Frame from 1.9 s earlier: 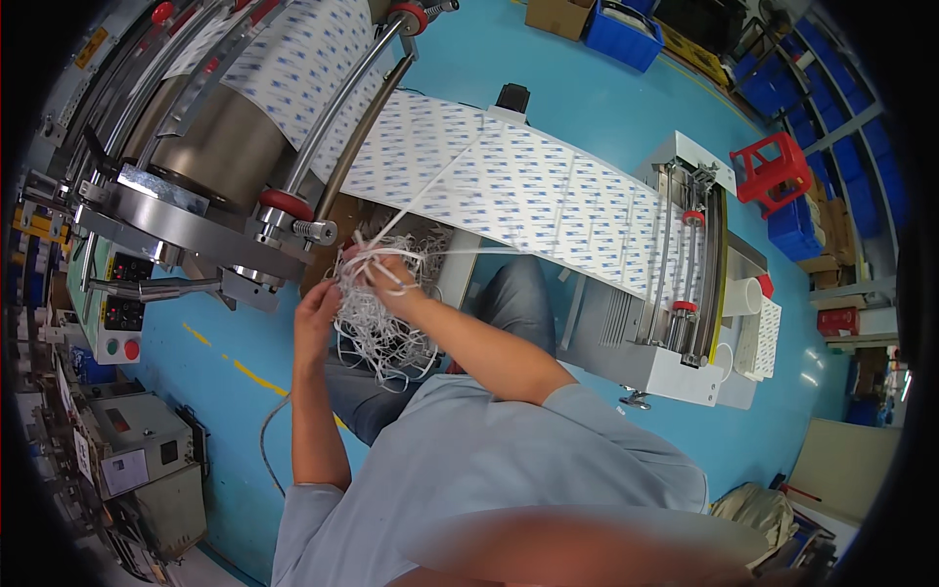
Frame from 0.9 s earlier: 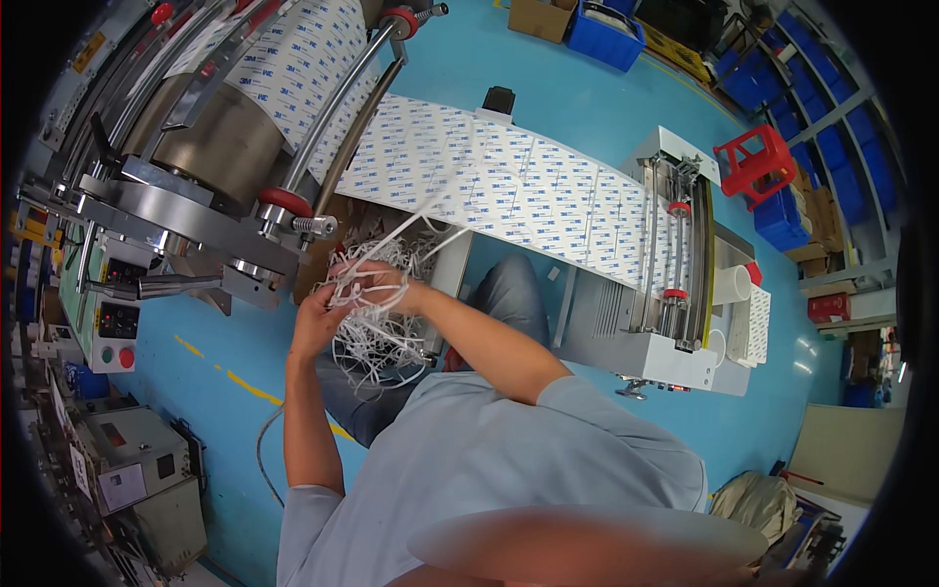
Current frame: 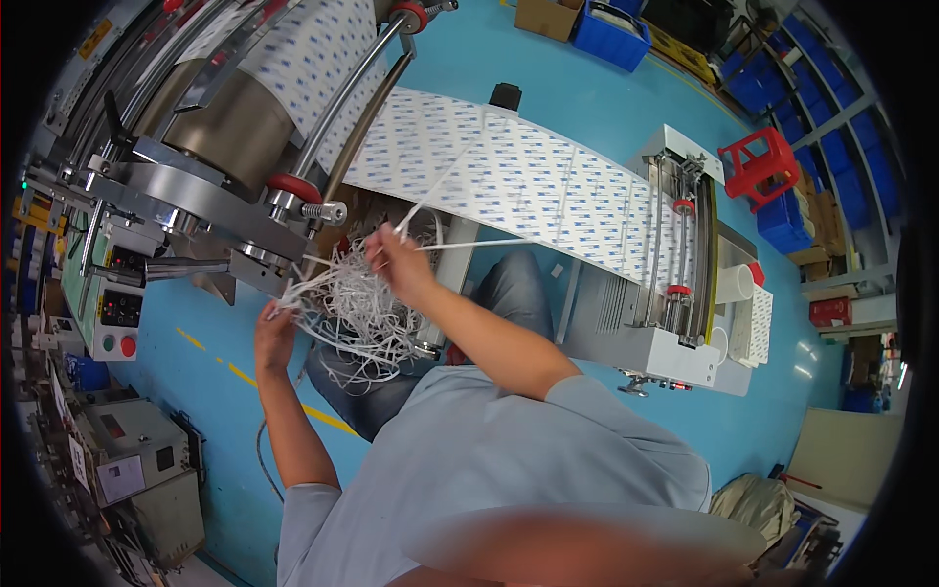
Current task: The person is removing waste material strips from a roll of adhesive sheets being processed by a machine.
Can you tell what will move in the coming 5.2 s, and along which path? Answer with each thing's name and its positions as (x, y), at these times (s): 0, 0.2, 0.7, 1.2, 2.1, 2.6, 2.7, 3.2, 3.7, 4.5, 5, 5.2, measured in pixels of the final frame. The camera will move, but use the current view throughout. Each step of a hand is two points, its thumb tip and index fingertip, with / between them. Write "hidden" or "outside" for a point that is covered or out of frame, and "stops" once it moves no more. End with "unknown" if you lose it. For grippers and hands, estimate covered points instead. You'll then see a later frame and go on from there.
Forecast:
tangled bunch of white waste strips: (357, 305) (360, 308) (377, 299) (389, 290) (406, 282) (395, 272) (390, 279) (394, 298) (389, 301) (385, 289) (370, 301) (379, 306)
left hand: (287, 310)/(288, 296) (283, 306)/(289, 297) (330, 303)/(326, 286) (358, 276)/(336, 254) (388, 255)/(387, 253) (339, 263)/(338, 261) (340, 268)/(340, 266) (356, 296)/(364, 300) (335, 280)/(343, 277) (451, 267)/(445, 248) (410, 246)/(407, 239) (415, 250)/(408, 245)
right hand: (385, 228)/(370, 246) (333, 267)/(328, 268) (355, 283)/(360, 276) (379, 282)/(389, 279) (376, 293)/(366, 274) (445, 253)/(440, 233) (436, 264)/(426, 231) (395, 240)/(383, 216) (400, 226)/(390, 231) (369, 284)/(365, 272) (379, 299)/(372, 284) (388, 301)/(382, 288)

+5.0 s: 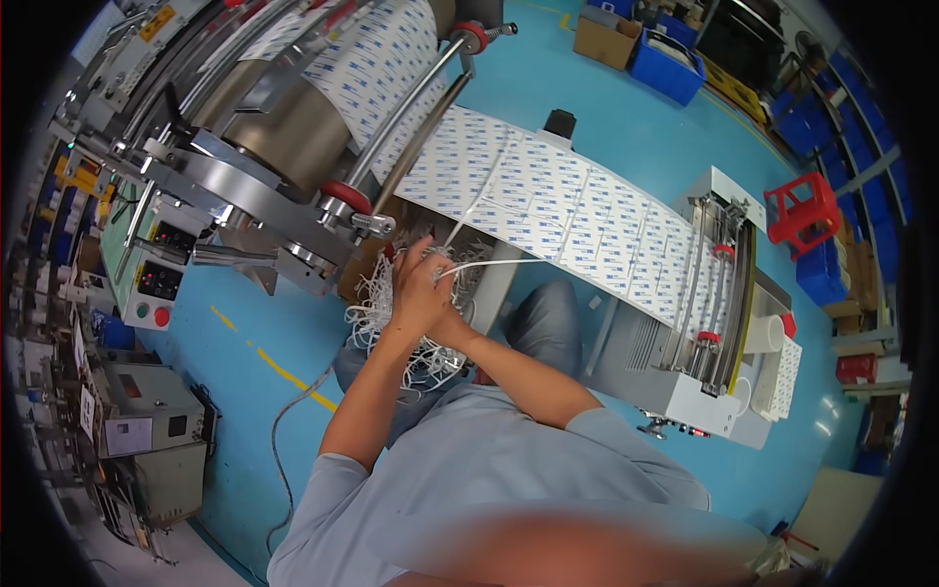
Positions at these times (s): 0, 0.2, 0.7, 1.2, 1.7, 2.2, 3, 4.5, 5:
tangled bunch of white waste strips: (403, 316) (411, 321) (423, 321) (426, 312) (411, 280) (396, 256) (423, 231) (447, 275) (427, 279)
left hand: (447, 269)/(445, 262) (451, 273)/(445, 268) (430, 285)/(432, 272) (401, 308)/(408, 297) (359, 279)/(359, 270) (485, 251)/(459, 208) (452, 249)/(436, 225) (445, 249)/(441, 252) (377, 277)/(381, 287)
right hand: (412, 314)/(407, 298) (420, 316)/(415, 303) (424, 317)/(422, 298) (441, 295)/(432, 259) (460, 242)/(452, 245) (459, 238)/(447, 237) (404, 271)/(396, 259) (474, 279)/(464, 261) (443, 252)/(437, 220)

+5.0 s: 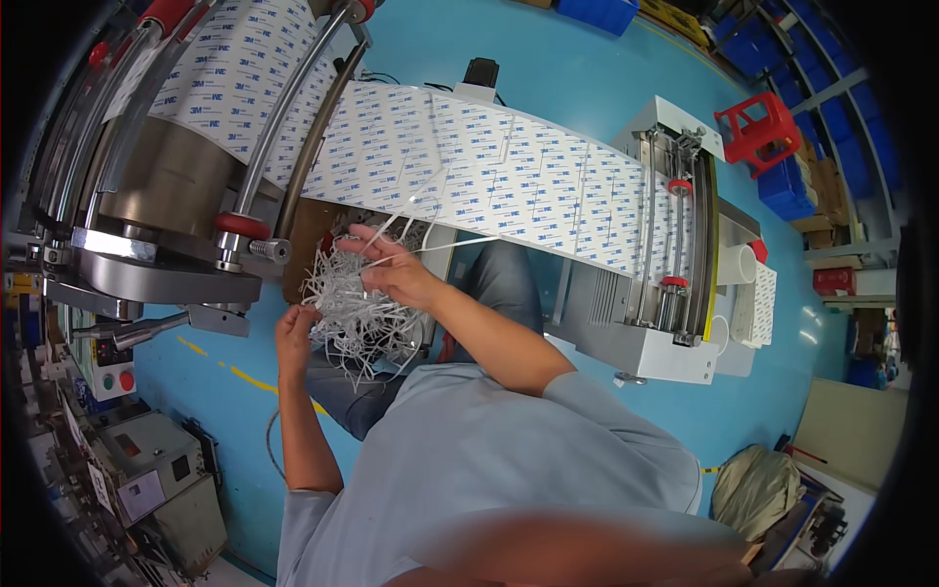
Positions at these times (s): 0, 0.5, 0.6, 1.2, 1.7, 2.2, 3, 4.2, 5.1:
tangled bunch of white waste strips: (359, 301) (352, 299) (357, 300) (349, 314) (339, 315) (392, 306) (388, 304) (377, 300) (367, 298)
left hand: (307, 308)/(315, 316) (291, 289)/(281, 282) (309, 290)/(292, 278) (401, 268)/(400, 262) (341, 298)/(346, 292) (347, 312)/(353, 304) (463, 259)/(444, 234) (401, 314)/(382, 307) (355, 292)/(347, 277)
right hand: (367, 274)/(354, 233) (381, 254)/(371, 260) (385, 252)/(374, 257) (390, 291)/(380, 277) (382, 307)/(373, 291) (417, 268)/(404, 256) (434, 268)/(425, 258) (372, 343)/(356, 324) (442, 259)/(433, 242)

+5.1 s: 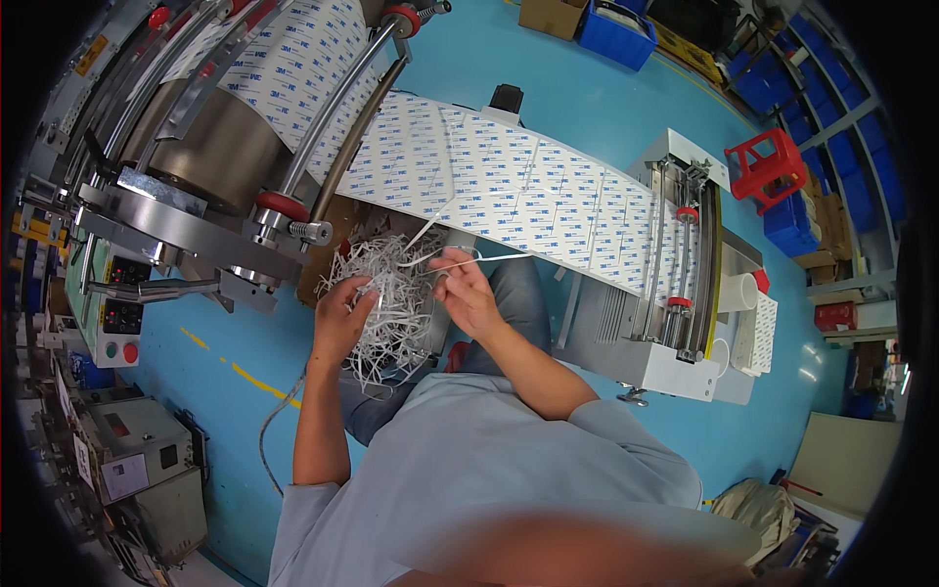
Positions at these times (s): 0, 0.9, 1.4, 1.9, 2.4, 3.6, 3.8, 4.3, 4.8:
tangled bunch of white waste strips: (384, 304) (370, 332) (364, 336) (363, 332) (377, 329) (388, 334) (387, 336) (389, 335) (372, 337)
left hand: (373, 298)/(367, 283) (301, 351)/(304, 352) (315, 331)/(314, 353) (298, 318)/(298, 312) (368, 329)/(344, 304) (390, 312)/(382, 307) (391, 319)/(384, 307) (364, 346)/(361, 342) (323, 374)/(325, 369)
right hand: (456, 274)/(449, 257) (422, 285)/(414, 285) (384, 302)/(379, 308) (401, 279)/(400, 308) (363, 310)/(358, 323) (426, 309)/(410, 272) (420, 301)/(408, 278) (402, 307)/(391, 290) (388, 302)/(376, 286)

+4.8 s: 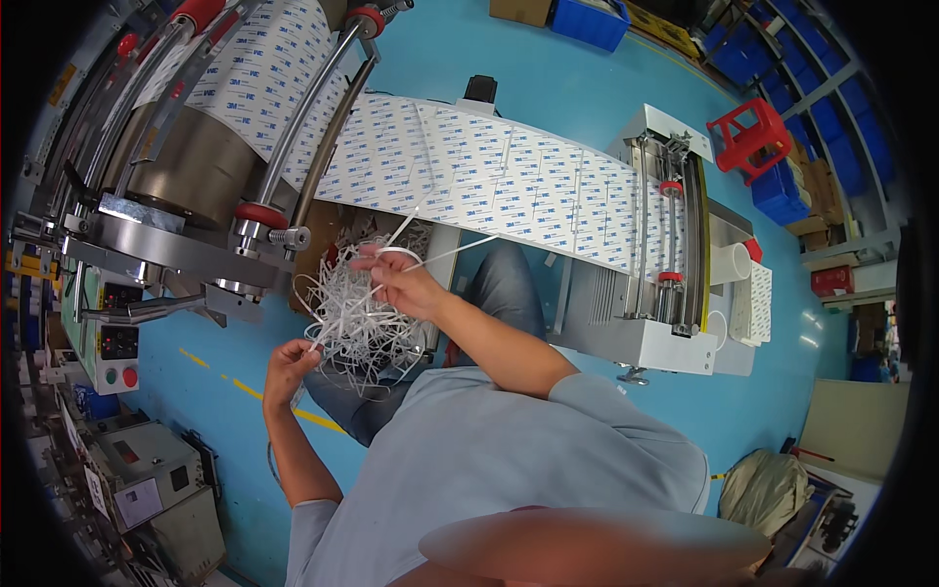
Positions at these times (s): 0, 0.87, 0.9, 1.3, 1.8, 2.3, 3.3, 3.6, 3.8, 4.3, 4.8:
tangled bunch of white waste strips: (362, 311) (371, 305) (373, 305) (377, 309) (382, 303) (392, 305) (397, 305) (394, 302) (388, 304) stops
left hand: (316, 354)/(318, 350) (311, 311)/(299, 303) (321, 307)/(307, 296) (390, 290)/(361, 256) (382, 290)/(375, 284) (376, 278)/(384, 285) (377, 283)/(375, 292) (341, 310)/(343, 321) (319, 316)/(325, 328) (301, 307)/(296, 304) (424, 270)/(411, 257)
right hand: (374, 272)/(362, 259) (393, 254)/(381, 253) (393, 254)/(381, 255) (374, 263)/(360, 271) (351, 335)/(340, 314) (410, 285)/(400, 273) (403, 240)/(387, 255) (382, 272)/(376, 281) (387, 264)/(381, 271) (390, 260)/(383, 275) (386, 290)/(377, 272)

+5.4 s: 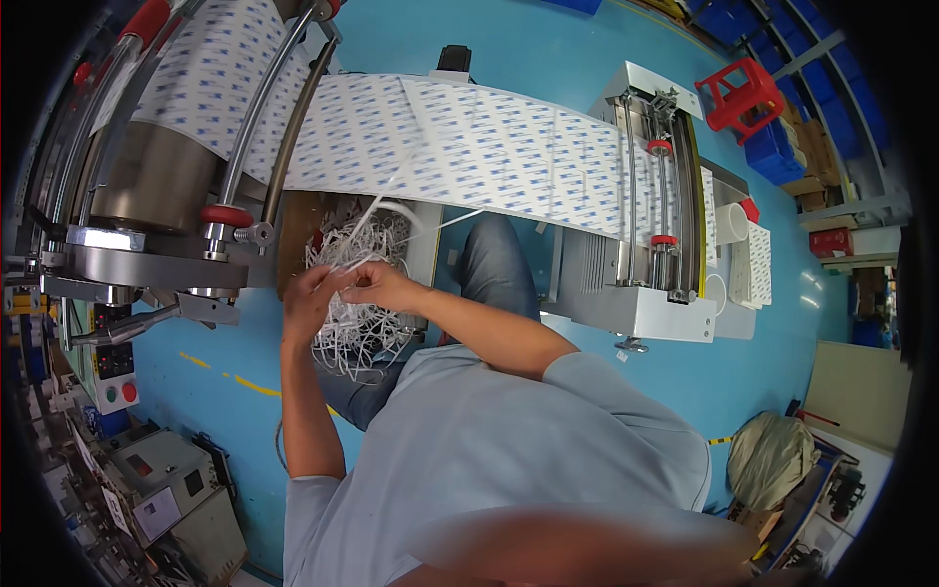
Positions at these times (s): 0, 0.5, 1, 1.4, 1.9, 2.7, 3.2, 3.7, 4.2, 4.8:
tangled bunch of white waste strips: (358, 293) (358, 298) (354, 299) (352, 300) (358, 300) (370, 297) (368, 311) (380, 424) (299, 463) (233, 422)
left hand: (337, 276)/(337, 280) (328, 322)/(328, 326) (280, 309)/(295, 309) (262, 275)/(290, 257) (331, 268)/(313, 250) (367, 252)/(358, 249) (408, 282)/(403, 278) (437, 423)/(436, 410) (286, 460)/(283, 449) (237, 432)/(226, 419)
right hand: (347, 295)/(341, 286) (346, 274)/(333, 252) (355, 251)/(345, 265) (355, 245)/(348, 266) (328, 279)/(318, 284) (358, 270)/(349, 251) (388, 312)/(385, 292) (480, 416)/(481, 386) (339, 433)/(319, 395) (231, 380)/(202, 348)

